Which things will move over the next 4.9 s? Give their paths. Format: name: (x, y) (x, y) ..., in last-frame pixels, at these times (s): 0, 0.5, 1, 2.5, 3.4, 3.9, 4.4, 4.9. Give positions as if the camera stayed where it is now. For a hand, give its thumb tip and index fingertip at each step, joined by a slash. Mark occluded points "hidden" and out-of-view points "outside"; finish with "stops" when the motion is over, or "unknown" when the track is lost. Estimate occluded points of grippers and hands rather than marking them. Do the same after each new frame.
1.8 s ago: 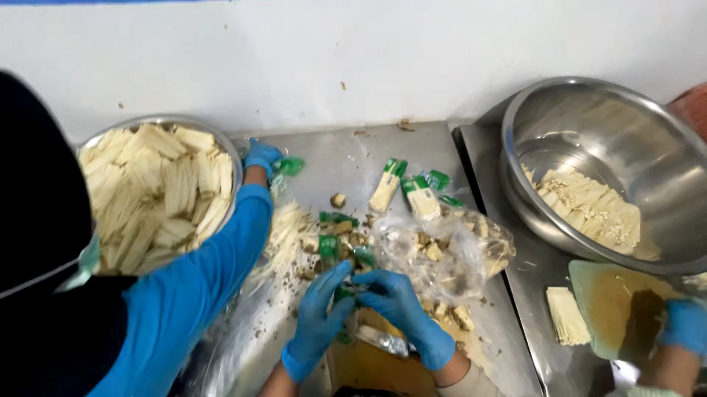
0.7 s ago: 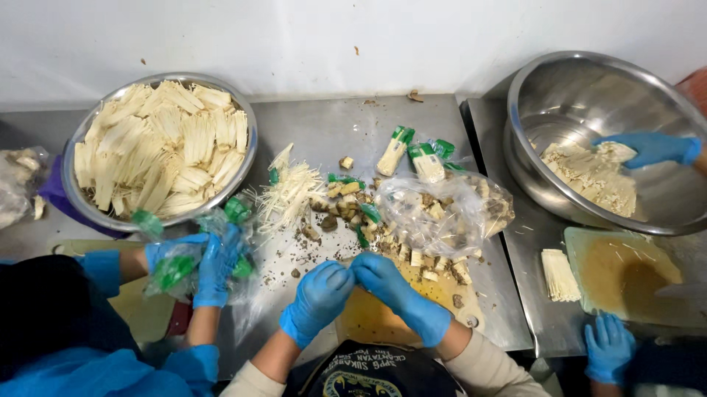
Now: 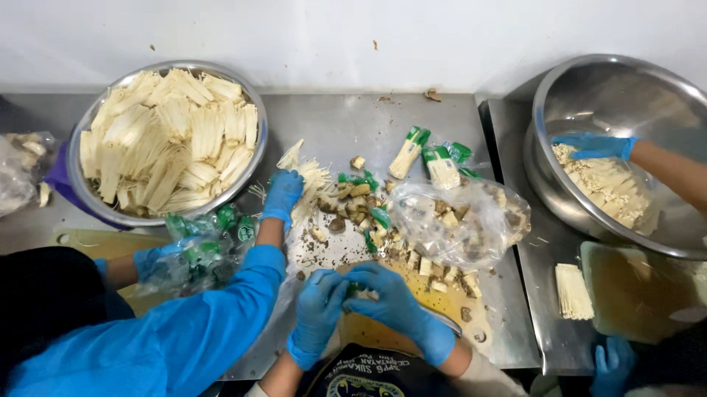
steel kitchen knife: (441, 320) (441, 320) (441, 320) (400, 301) (380, 284) (404, 295) stops
enoki mushroom bunch: (353, 293) (368, 303) (368, 297) (365, 304) (375, 293) (425, 298) (559, 284) (570, 295)
enoki mushroom bunch: (408, 153) (408, 153) (408, 153) (408, 153) (408, 153) (408, 153) (419, 143) (418, 158)
green and clear plastic wrapper: (353, 289) (368, 304) (338, 284) hidden (281, 318) (281, 318) hidden hidden
green and clear plastic wrapper: (416, 139) (416, 139) (416, 139) (416, 139) (416, 139) (416, 139) (427, 128) (426, 143)
left hand: (343, 284)/(342, 280) (363, 299)/(369, 287) (322, 269)/(328, 268) (374, 294)/(368, 264) (376, 306)/(364, 290) (412, 291)/(397, 255) (412, 177)/(393, 153) (401, 204)/(395, 190)
right hand: (351, 291)/(351, 276) (371, 298)/(376, 293) (399, 312)/(397, 311) (411, 313)/(415, 294) (392, 302)/(396, 297) (421, 308)/(414, 294) (538, 299)/(578, 276) (447, 242)/(446, 217)

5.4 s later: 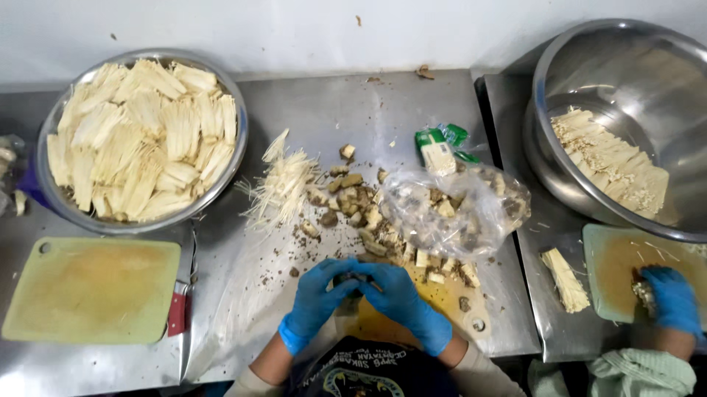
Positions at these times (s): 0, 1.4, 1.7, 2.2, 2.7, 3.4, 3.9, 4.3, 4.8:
steel kitchen knife: (394, 288) (394, 288) (394, 288) (394, 288) (394, 288) (388, 283) (380, 251) (372, 290) (359, 282)
enoki mushroom bunch: (353, 289) (343, 315) (344, 313) (343, 301) (369, 262) (297, 324) (336, 298) (353, 287) (353, 284)
green and clear plastic wrapper: (351, 281) (336, 299) (337, 292) (343, 293) (269, 314) (278, 284) stops
left hand: (352, 284)/(352, 263) (331, 275)/(336, 278) (320, 277)/(335, 273) (337, 279)/(339, 282) (252, 290)/(236, 286) (289, 320)/(314, 303) (346, 311)/(340, 294) (360, 302)/(343, 266) (365, 292)/(349, 263)
right hand: (358, 283)/(357, 268) (347, 296)/(345, 282) (342, 299)/(350, 278) (339, 302)/(341, 281) (385, 256)/(385, 251) (401, 299)/(406, 281) (391, 273)/(392, 268) (389, 312)/(388, 304) (369, 301)/(370, 294)

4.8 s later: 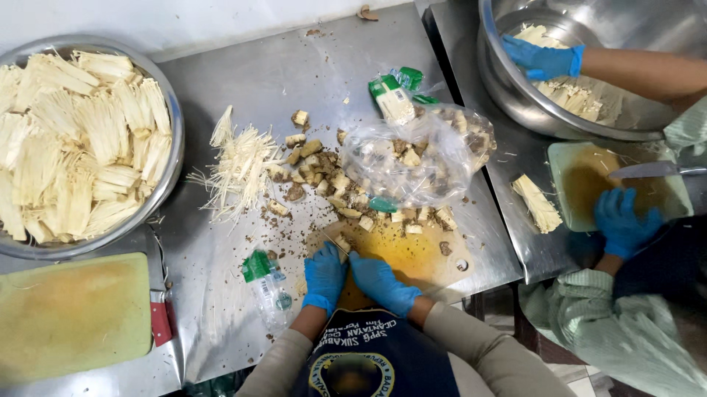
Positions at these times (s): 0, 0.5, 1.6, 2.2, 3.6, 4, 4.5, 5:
steel kitchen knife: (341, 249) (370, 242) (384, 250) stops
enoki mushroom bunch: (337, 253) (307, 286) (543, 202) stops
enoki mushroom bunch: (392, 100) (392, 100) (392, 100) (316, 155) hidden hidden (300, 309) (301, 302)
green and clear plastic wrapper: (384, 87) (384, 87) (384, 87) (321, 158) hidden hidden (312, 274) (304, 276)
left hand: (350, 258)/(328, 233) (286, 256)/(307, 250) (316, 240)/(311, 224) (311, 175)/(289, 146) (305, 274)/(304, 267) (314, 267)/(312, 265) (303, 268)/(303, 257) (297, 259)/(297, 255)
right hand: (356, 265)/(355, 259) (382, 249)/(389, 237) (467, 113)/(479, 97) (329, 174)/(329, 146) (309, 265)/(315, 261) (314, 253)/(318, 261) (303, 250)/(307, 260) (301, 259)/(302, 253)

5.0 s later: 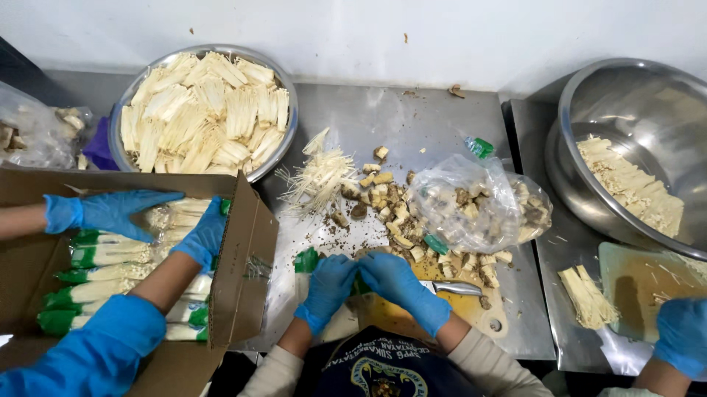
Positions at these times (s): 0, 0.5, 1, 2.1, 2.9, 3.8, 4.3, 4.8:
steel kitchen knife: (435, 287) (435, 287) (435, 287) (435, 287) (435, 287) (407, 264) (376, 245) (411, 276)
enoki mushroom bunch: (352, 304) hidden hidden (361, 283) (366, 282) (359, 284) (379, 277) (349, 286)
green and clear plastic wrapper: (359, 285) hidden hidden (365, 272) (369, 276) (364, 274) (383, 274) (356, 272)
left hand: (358, 267)/(358, 264) (369, 284)/(374, 281) (370, 278)/(373, 271) (355, 258)/(359, 254) (361, 262)/(365, 258) (355, 265)/(355, 257) (386, 272)/(381, 269) (347, 256)/(350, 256)
right hand: (361, 269)/(362, 264) (374, 287)/(380, 284) (375, 265)/(377, 275) (359, 271)/(367, 260) (375, 262)/(377, 259) (414, 286)/(414, 275) (393, 262)/(384, 267) (411, 287)/(418, 259)

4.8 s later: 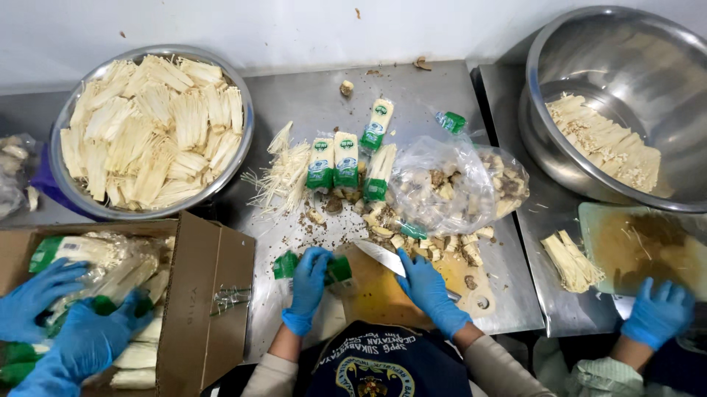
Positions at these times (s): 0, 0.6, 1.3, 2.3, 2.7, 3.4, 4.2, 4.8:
steel kitchen knife: (395, 264) (396, 262) (410, 272) (410, 272) (397, 261) (394, 230) (379, 265) hidden
enoki mushroom bunch: (333, 283) (295, 263) (332, 286) (313, 241) (309, 224) (286, 205) (363, 270) (361, 268)
green and clear plastic wrapper: (336, 270) (277, 265) (333, 284) (307, 300) (294, 250) (269, 259) (329, 232) (329, 232)
left hand: (326, 253)/(330, 253) (252, 246)/(256, 246) (326, 258)/(334, 249) (318, 276)/(305, 283) (283, 216)/(265, 209) (293, 212)/(287, 183) (370, 289)/(352, 250) (368, 285)/(349, 257)
right hand: (397, 274)/(402, 245) (415, 272)/(412, 277) (340, 273)/(343, 266) (378, 271)/(376, 264) (417, 283)/(414, 261) (405, 252)/(404, 233) (393, 295)/(395, 276) (381, 278)/(379, 272)

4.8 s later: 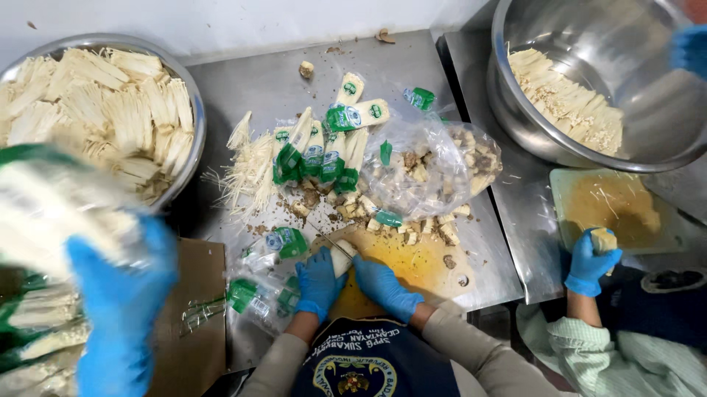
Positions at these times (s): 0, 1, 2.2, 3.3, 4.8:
enoki mushroom bunch: (340, 258) (529, 210) (530, 219) stops
green and clear enoki packet: hidden (313, 163) (341, 249) (341, 249) (342, 270)
left hand: (349, 274)/(327, 248) (328, 173)/(326, 170) (326, 276)/(328, 265) (307, 174)/(288, 149) (316, 263)/(318, 259)
right hand: (361, 265)/(359, 259) (511, 219)/(550, 194) (324, 264)/(325, 271) (384, 245)/(386, 229) (361, 238)/(359, 230)

